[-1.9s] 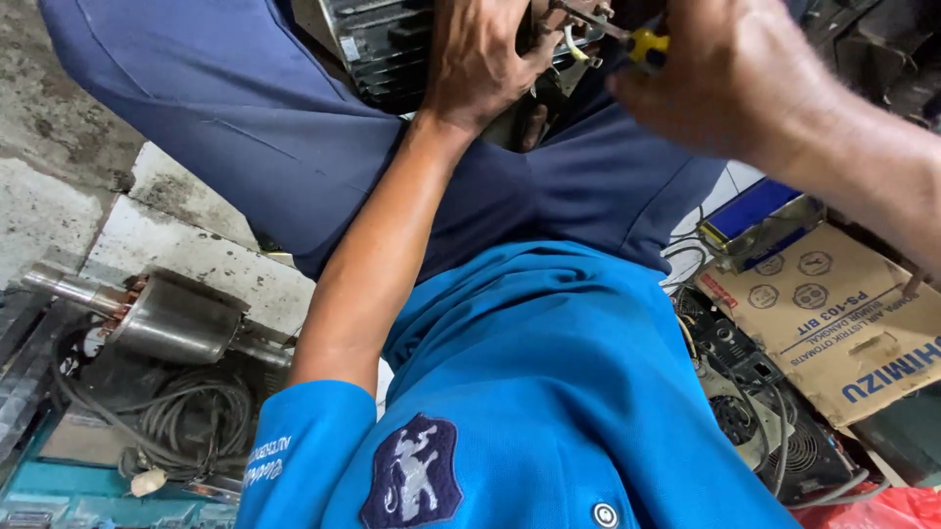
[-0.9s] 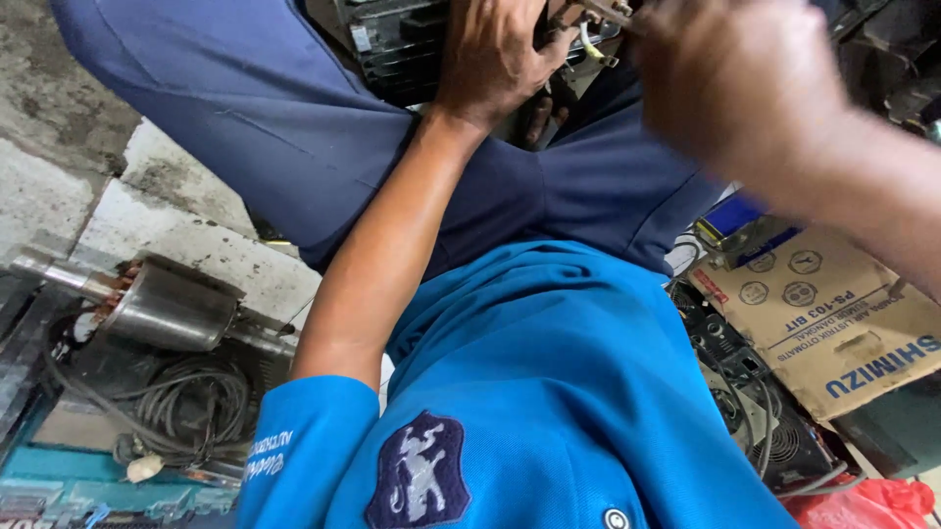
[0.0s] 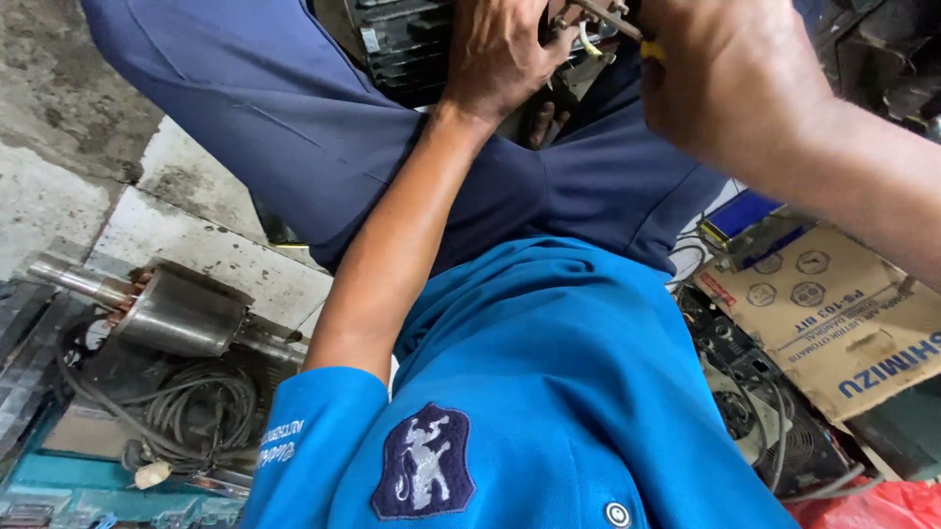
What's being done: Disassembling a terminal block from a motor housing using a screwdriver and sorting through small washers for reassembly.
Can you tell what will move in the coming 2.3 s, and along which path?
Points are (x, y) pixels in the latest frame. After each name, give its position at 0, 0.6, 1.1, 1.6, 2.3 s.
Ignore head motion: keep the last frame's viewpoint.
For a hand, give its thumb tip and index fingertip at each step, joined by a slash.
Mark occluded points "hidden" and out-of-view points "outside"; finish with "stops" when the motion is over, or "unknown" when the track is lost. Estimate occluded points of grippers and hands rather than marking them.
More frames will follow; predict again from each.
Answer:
yellow-handled screwdriver: (644, 44) (608, 30) (642, 56) (609, 39) (649, 184)
right hand: (671, 50)/(645, 1) (648, 84)/(645, 28) (633, 64)/(627, 50) (646, 68)/(655, 65) (644, 178)/(665, 155)

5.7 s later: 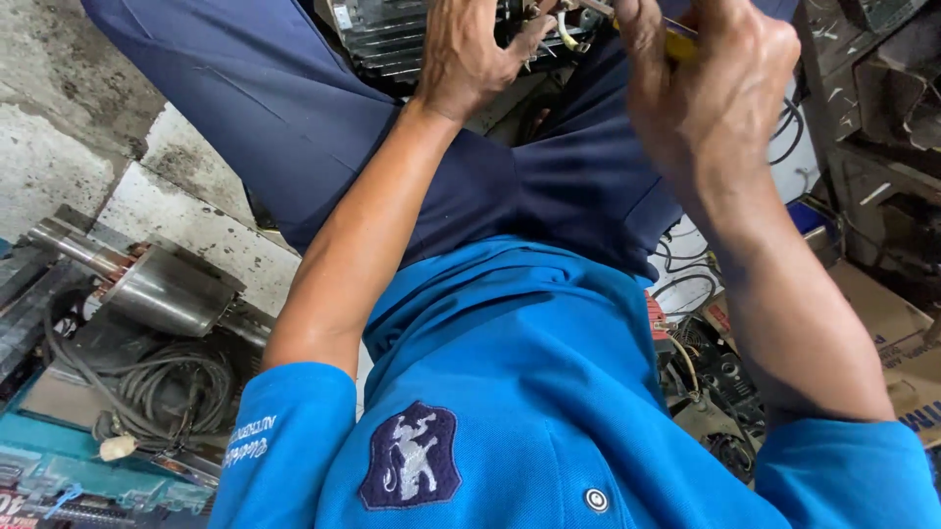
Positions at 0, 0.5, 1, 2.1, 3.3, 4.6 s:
yellow-handled screwdriver: (669, 41) (639, 20) outside (579, 8) (601, 7) hidden

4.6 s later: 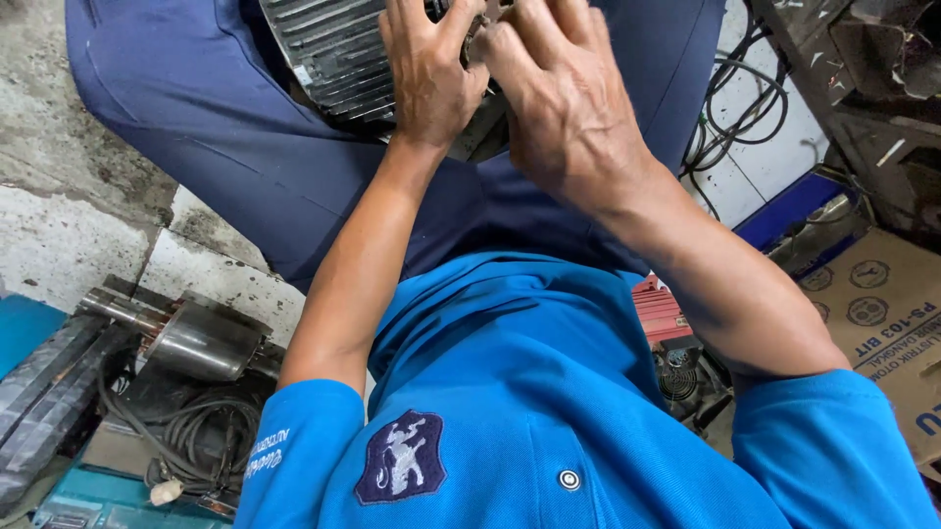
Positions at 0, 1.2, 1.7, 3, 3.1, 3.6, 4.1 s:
yellow-handled screwdriver: hidden (507, 25) (491, 43) (503, 34) (495, 40) (471, 57) (503, 43)
left hand: (480, 43)/outside (485, 24)/outside (481, 30)/outside (481, 24)/outside (484, 23)/outside (477, 24)/outside (478, 25)/(475, 5)
right hand: (485, 76)/(475, 36) (511, 61)/outside (496, 54)/(481, 25) (493, 42)/outside (492, 37)/(508, 13) (483, 62)/(469, 50) (497, 60)/outside

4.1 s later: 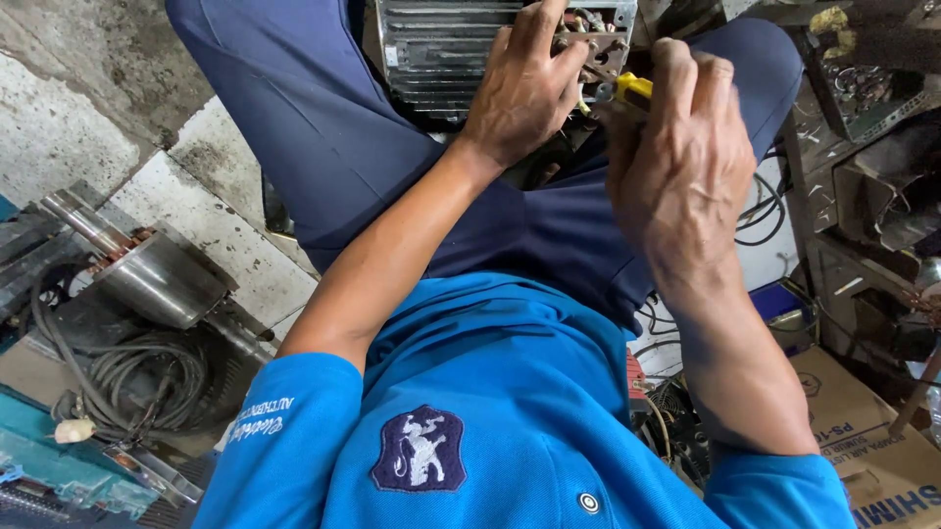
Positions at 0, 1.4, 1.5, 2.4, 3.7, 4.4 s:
yellow-handled screwdriver: (629, 85) (622, 85) (649, 85) (801, 103) (661, 139) (572, 149)
small metal screw: hidden hidden hidden (553, 34) (597, 125) (406, 121)
small metal washer: hidden hidden hidden hidden (612, 131) (519, 156)
left hand: (571, 65)/(578, 47) (577, 70)/(578, 51) (579, 62)/(579, 44) (537, 35)/(551, 29) (587, 132)/(595, 115) (393, 122)/(404, 95)
right hand: (613, 97)/(661, 46) (628, 98)/(629, 76) (663, 101)/(669, 84) (804, 152)/(787, 89) (597, 147)/(620, 116) (521, 168)/(526, 154)

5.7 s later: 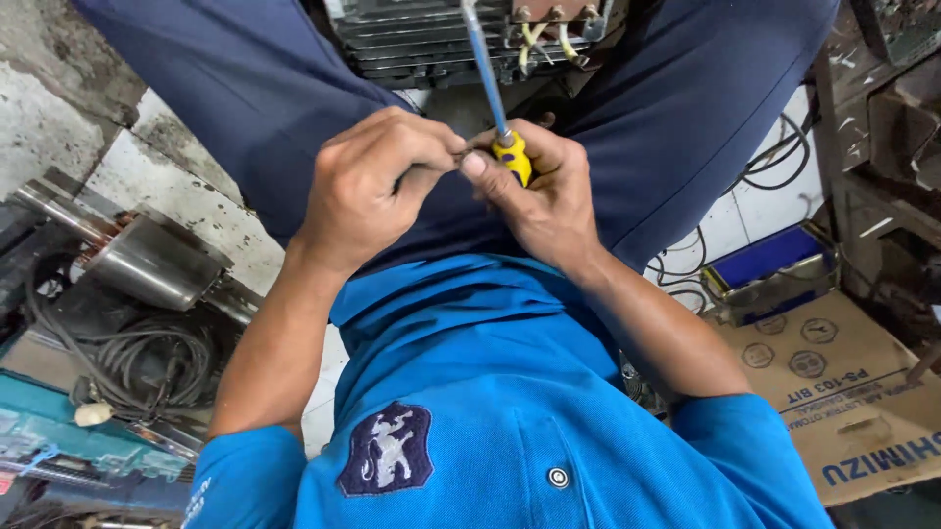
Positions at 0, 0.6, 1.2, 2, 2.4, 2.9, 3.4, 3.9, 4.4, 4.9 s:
yellow-handled screwdriver: (506, 141) (674, 49) (635, 29) (656, 31) (609, 28) (579, 14) (557, 15) (611, 15) (617, 100) (600, 99)
brown terminal block: (556, 9) (556, 9) (456, 5) outside outside (454, 8) (408, 14) (399, 20) (396, 29) (397, 33)
left hand: (457, 157)/(441, 163) (521, 22)/outside (429, 31)/outside (461, 37)/outside (477, 35)/(443, 11) (505, 48)/(485, 30) (517, 26)/(520, 1) (537, 21)/outside (540, 11)/outside (537, 16)/outside
right hand: (468, 165)/(469, 160) (632, 54)/(641, 20) (600, 26)/(614, 11) (623, 17)/(632, 15) (580, 36)/(598, 8) (561, 31)/(566, 1) (541, 26)/outside (557, 17)/outside (621, 113)/(635, 79) (606, 114)/(616, 82)

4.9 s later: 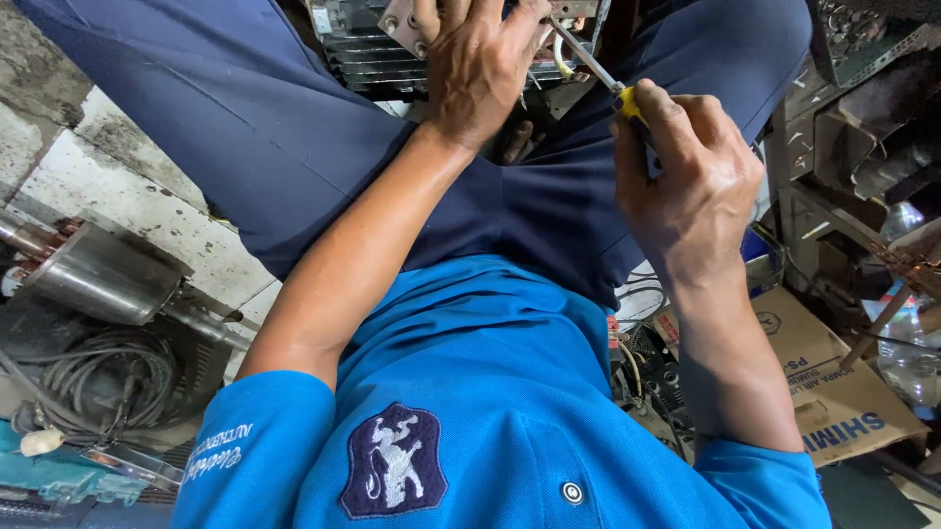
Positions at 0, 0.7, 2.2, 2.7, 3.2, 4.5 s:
yellow-handled screwdriver: (625, 97) (587, 68) (613, 55) (606, 61) (589, 62) (599, 67)
right hand: (629, 113)/(643, 80) (597, 93)/(595, 63) (615, 57)/(670, 75) (620, 69)/(669, 61) (609, 64)/(616, 56) (606, 75)/(653, 74)

